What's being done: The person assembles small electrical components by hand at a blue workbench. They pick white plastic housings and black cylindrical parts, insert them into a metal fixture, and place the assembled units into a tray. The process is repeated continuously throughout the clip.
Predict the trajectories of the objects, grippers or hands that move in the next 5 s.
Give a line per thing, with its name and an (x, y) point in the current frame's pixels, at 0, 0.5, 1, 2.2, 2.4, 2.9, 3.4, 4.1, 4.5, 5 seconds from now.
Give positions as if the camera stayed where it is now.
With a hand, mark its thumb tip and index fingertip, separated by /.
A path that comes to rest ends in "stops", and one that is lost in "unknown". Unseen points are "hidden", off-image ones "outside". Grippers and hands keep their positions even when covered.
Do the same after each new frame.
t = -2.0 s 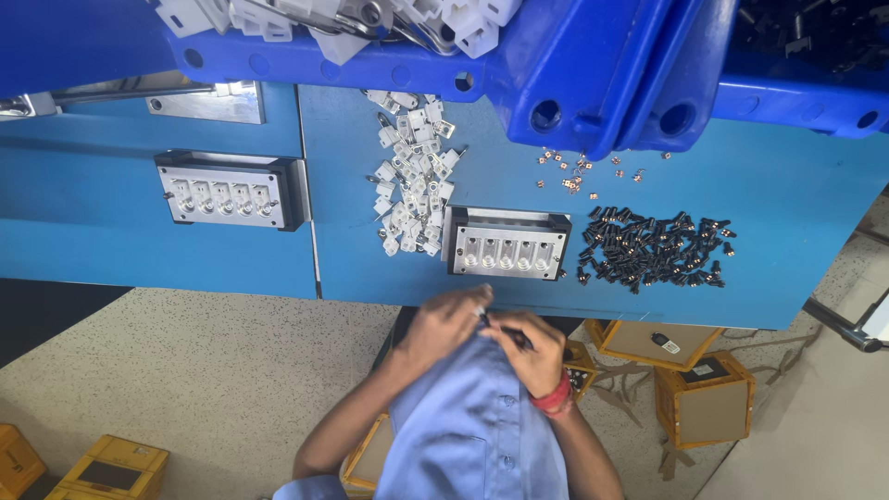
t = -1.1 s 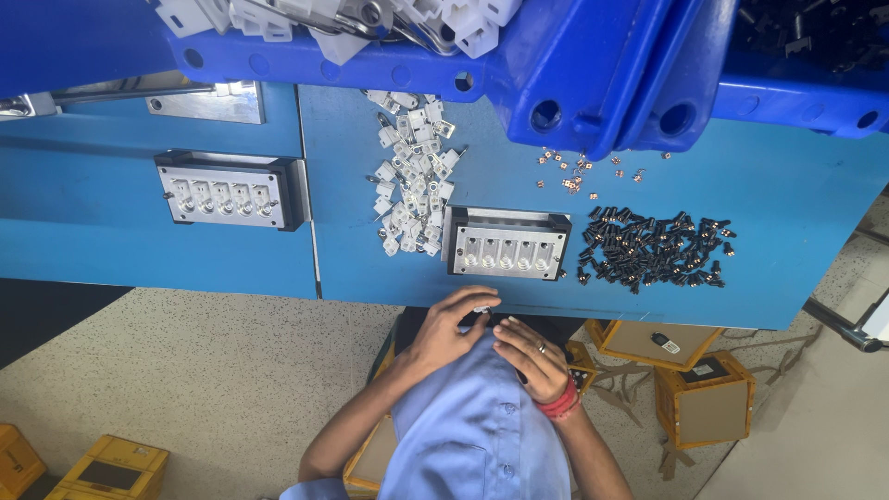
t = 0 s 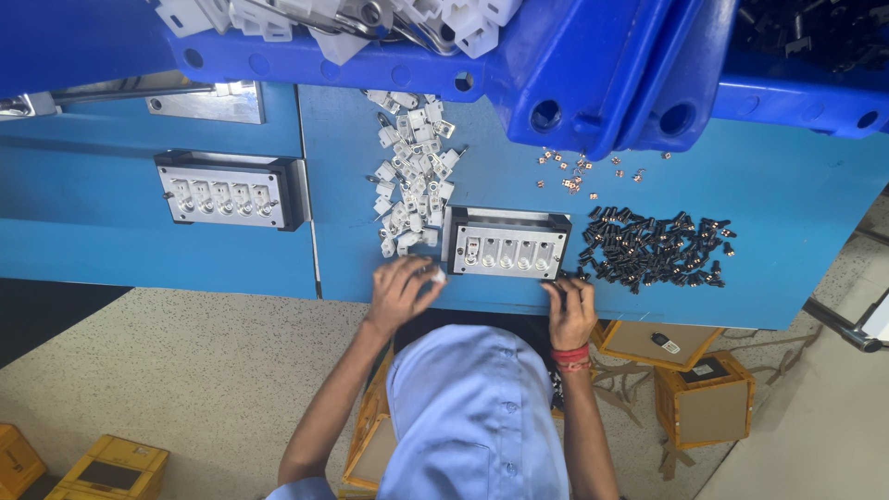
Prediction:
dark tweezers: (563, 294) (534, 342) (524, 364) (571, 292) (570, 315) (541, 329) (549, 338) (548, 341) (549, 346) (535, 349)
white plastic housing: (438, 275) (463, 294) (494, 317) (492, 251) stops
white plastic housing: hidden hidden hidden hidden hidden (468, 193) (498, 281) (517, 326) (504, 312) (510, 312)
left hand: (445, 283)/(432, 268) (496, 340)/(513, 323) (494, 325)/(510, 304) (450, 197)/(429, 183) (446, 217)/(435, 211) (453, 200)/(474, 178) (499, 284)/(494, 275) (508, 333)/(525, 314) (505, 321)/(518, 300) (501, 319)/(521, 297)
right hand: (547, 285)/(560, 282) (507, 337)/(520, 332) (519, 376)/(521, 370) (558, 280)/(568, 267) (550, 296)/(558, 289) (519, 317)/(522, 310) (518, 327)/(530, 323) (514, 333)/(529, 326) (540, 340)/(539, 335) (523, 363)/(529, 357)

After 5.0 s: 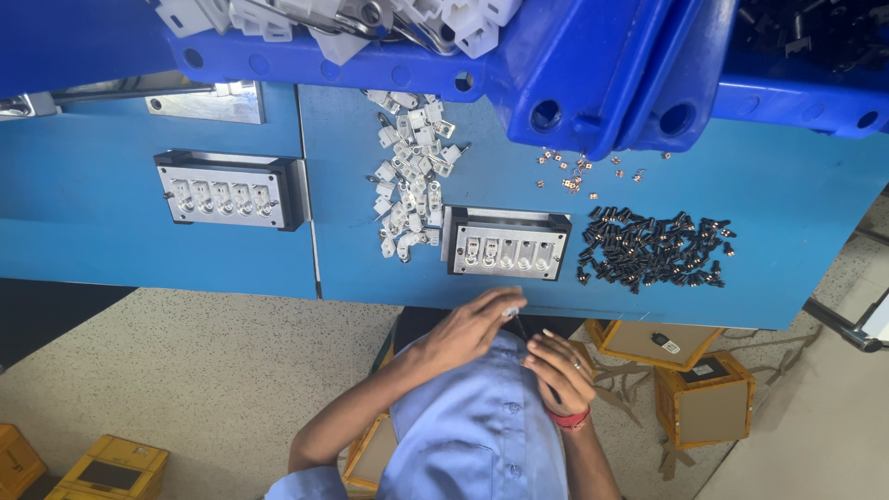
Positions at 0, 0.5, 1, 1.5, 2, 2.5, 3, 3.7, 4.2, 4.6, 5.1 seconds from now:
dark tweezers: (535, 350) (589, 348) (594, 300) (557, 347) (541, 350) (544, 343) (532, 358) (533, 345) (585, 348) (588, 348) (584, 303)
white plastic housing: (510, 312) (510, 255) stops
white plastic housing: (451, 154) (451, 154) (459, 159) (472, 315) (507, 339) (511, 340) (507, 315) (512, 315) (535, 275) (529, 255) (527, 255)
left hand: (501, 319)/(521, 298) (516, 266)/(513, 241) (461, 173)/(454, 152) (482, 329)/(491, 306) (498, 342)/(520, 328) (500, 343)/(521, 336) (505, 321)/(521, 303) (504, 324)/(523, 305) (547, 292)/(530, 270) (555, 273)/(527, 239) (440, 186)/(435, 169)
right hand: (523, 364)/(529, 357) (582, 343)/(590, 339) (580, 287)/(593, 279) (528, 336)/(536, 324) (504, 350)/(519, 338) (506, 345)/(529, 341) (523, 374)/(531, 368) (521, 362)/(527, 355) (581, 350)/(590, 347) (579, 340)/(589, 336) (568, 291)/(581, 279)

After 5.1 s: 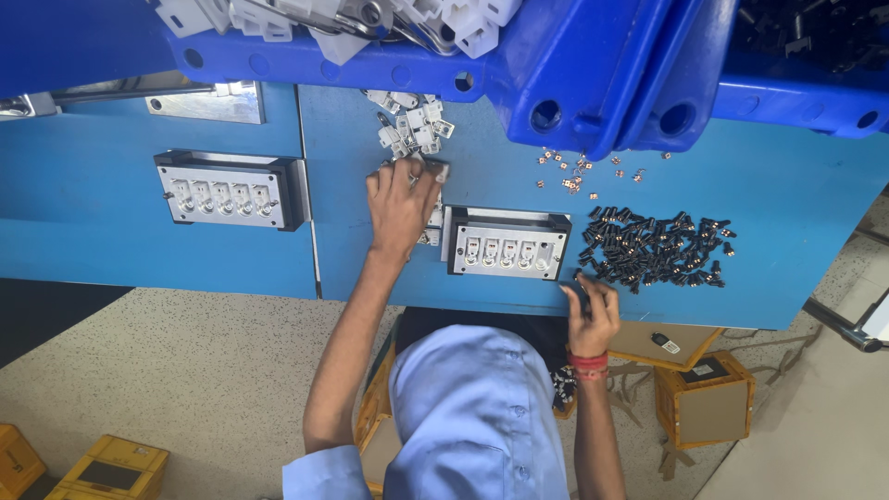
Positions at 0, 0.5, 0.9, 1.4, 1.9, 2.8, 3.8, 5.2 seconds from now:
metal five-slot fixture plate: (508, 253) (508, 253) (508, 253) (508, 253) (508, 253) (116, 189) (126, 187) (126, 187)
dark tweezers: (583, 301) (542, 343) (547, 319) (534, 356) (564, 281) (601, 326) (570, 320) (508, 342)
white plastic housing: (438, 171) (502, 320) (507, 316) (507, 326) (548, 267) hidden hidden hidden
white plastic housing: hidden hidden hidden hidden hidden hidden (430, 299) (486, 319)
left hand: (439, 185)/(434, 168) (504, 332)/(509, 308) (508, 324)/(521, 302) (508, 332)/(524, 310) (499, 299)/(502, 274) (107, 207)/(113, 187) (438, 297)/(437, 288) (490, 334)/(499, 311)
right hand: (567, 289)/(580, 277) (512, 341)/(516, 332) (540, 323)/(543, 314) (517, 377)/(525, 366) (535, 278)/(557, 258) (585, 315)/(590, 306) (551, 304)/(557, 300) (506, 361)/(507, 357)

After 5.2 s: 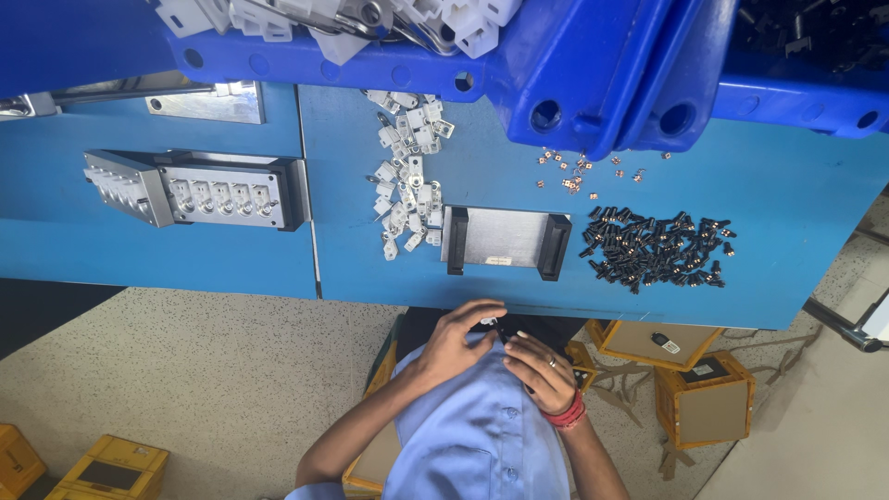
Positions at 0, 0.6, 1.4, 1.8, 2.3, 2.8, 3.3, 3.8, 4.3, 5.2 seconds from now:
metal five-slot fixture plate: hidden hidden (247, 257) (247, 257) (247, 257) (247, 257) (247, 257) (397, 303) (513, 251) (508, 252)
dark tweezers: (511, 343) (614, 266) (588, 300) (569, 334) (538, 326) (510, 340) (545, 361) (596, 357) (602, 346) (526, 332)
white plastic housing: (489, 321) (461, 276) (461, 276) (461, 276) (461, 276) (461, 276) (461, 276) (461, 276) (461, 276) (505, 317)
white plastic housing: (390, 249) (390, 249) (429, 278) (469, 307) (495, 323) (489, 320) (527, 345) (579, 339) (587, 328) (544, 253)
left hand: (493, 335)/(502, 312) (416, 275)/(400, 257) (436, 279)/(431, 269) (472, 314)/(476, 299) (500, 332)/(507, 311) (492, 335)/(502, 312) (370, 309)/(365, 262) (456, 350)/(432, 283) (567, 287)/(569, 221) (496, 326)/(504, 300)
right hand: (509, 363)/(510, 359) (591, 262)/(591, 250) (573, 288)/(582, 275) (542, 321)/(550, 312) (518, 322)/(523, 311) (504, 369)/(506, 358) (511, 354)/(528, 332) (566, 345)/(583, 329) (574, 333)/(593, 317) (502, 333)/(518, 309)

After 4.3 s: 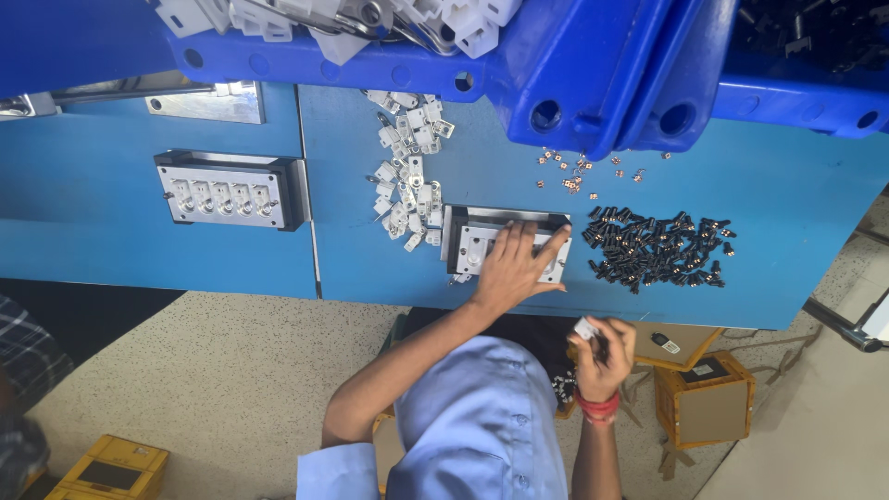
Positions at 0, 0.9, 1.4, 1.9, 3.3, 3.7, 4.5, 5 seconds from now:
dark tweezers: (600, 347) (524, 333) (557, 261) (616, 306) (524, 345) (551, 348) (592, 269) (533, 351)
white plastic housing: (460, 278) (503, 318) (525, 252) stops
white plastic housing: (585, 329) (542, 255) stops
white plastic housing: hidden hidden hidden (435, 263) (499, 324) (503, 256) stops
white plastic housing: hidden hidden hidden hidden (422, 247) (422, 247) (422, 247) (440, 292)
left hand: (566, 288)/(567, 222) (494, 327)/(502, 302) (428, 259)/(425, 241) (436, 265)/(428, 256) (504, 337)/(513, 313) (509, 278)/(505, 254) (423, 264)/(415, 252) (431, 286)/(445, 266)
right hand: (572, 334)/(591, 318) (500, 334)/(517, 310) (514, 267)/(532, 243) (601, 290)/(612, 281) (517, 373)/(520, 363) (548, 367)/(554, 362) (578, 254)/(587, 249) (505, 345)/(510, 331)

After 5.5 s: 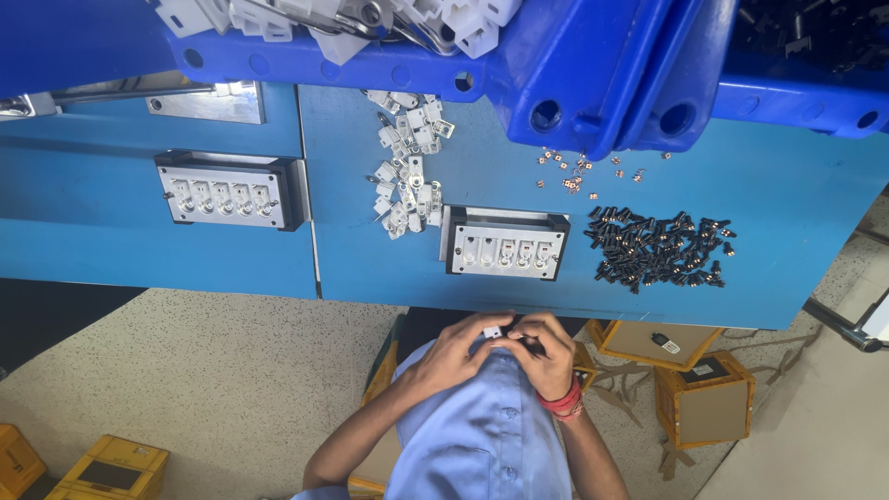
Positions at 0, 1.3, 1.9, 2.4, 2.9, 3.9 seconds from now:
dark tweezers: (533, 344) (590, 358) (591, 274) (604, 267) (543, 353) (526, 319)
white plastic housing: (492, 332) (488, 252) stops
left hand: (495, 345)/(509, 316) (491, 271)/(488, 237) (433, 228)/(429, 205) (432, 245)/(430, 235) (489, 321)/(494, 308) (498, 332)/(504, 311)
right hand: (501, 343)/(514, 331) (574, 340)/(577, 335) (577, 257)/(584, 249) (587, 249)/(595, 241) (508, 352)/(523, 342) (522, 328)/(523, 318)

